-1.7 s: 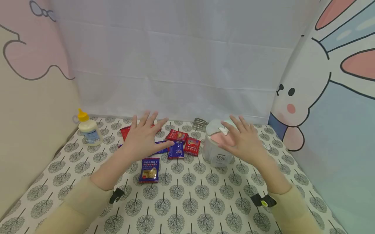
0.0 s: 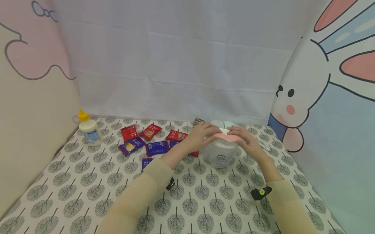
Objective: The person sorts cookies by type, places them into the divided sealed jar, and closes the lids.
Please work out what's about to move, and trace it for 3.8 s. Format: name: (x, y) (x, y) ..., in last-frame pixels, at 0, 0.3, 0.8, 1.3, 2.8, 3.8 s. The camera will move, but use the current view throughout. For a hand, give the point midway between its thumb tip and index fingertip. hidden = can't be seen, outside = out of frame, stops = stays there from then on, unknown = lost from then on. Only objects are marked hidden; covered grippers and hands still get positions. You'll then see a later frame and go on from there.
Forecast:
blue cookie packet: (174, 147) (174, 147) (174, 147) (174, 147) (183, 135) (228, 121)
left hand: (219, 135) (218, 130) (218, 128) (200, 134) (182, 131) (225, 116)

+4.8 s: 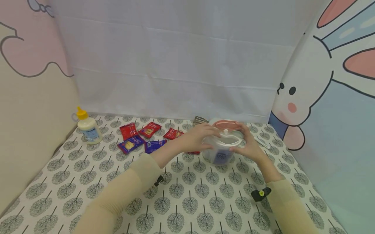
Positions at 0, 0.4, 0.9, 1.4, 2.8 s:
blue cookie packet: hidden (149, 168) (149, 168) (150, 169) (187, 124)
left hand: (216, 143) (185, 142) (154, 162) (151, 167) (187, 121)

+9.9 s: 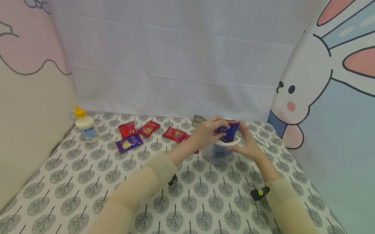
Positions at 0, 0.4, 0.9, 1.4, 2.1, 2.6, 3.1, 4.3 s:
blue cookie packet: (228, 131) (227, 138) (224, 143) stops
blue cookie packet: (129, 143) (129, 143) (129, 143) (129, 143) (129, 143) (131, 142) (131, 143) (149, 127)
left hand: (227, 131) (225, 143) (218, 143) (192, 134) (152, 135) (134, 137) (134, 140) (150, 125)

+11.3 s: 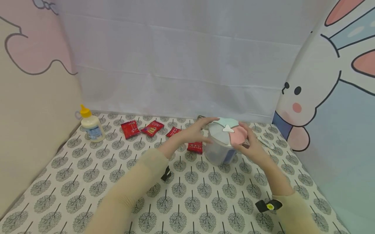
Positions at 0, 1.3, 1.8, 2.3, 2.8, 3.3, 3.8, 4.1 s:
left hand: (215, 131) (221, 138) (224, 136) (225, 140) (223, 132) (219, 127) (199, 134) (196, 140)
right hand: (236, 133) (241, 134) (237, 140) (236, 141) (236, 137) stops

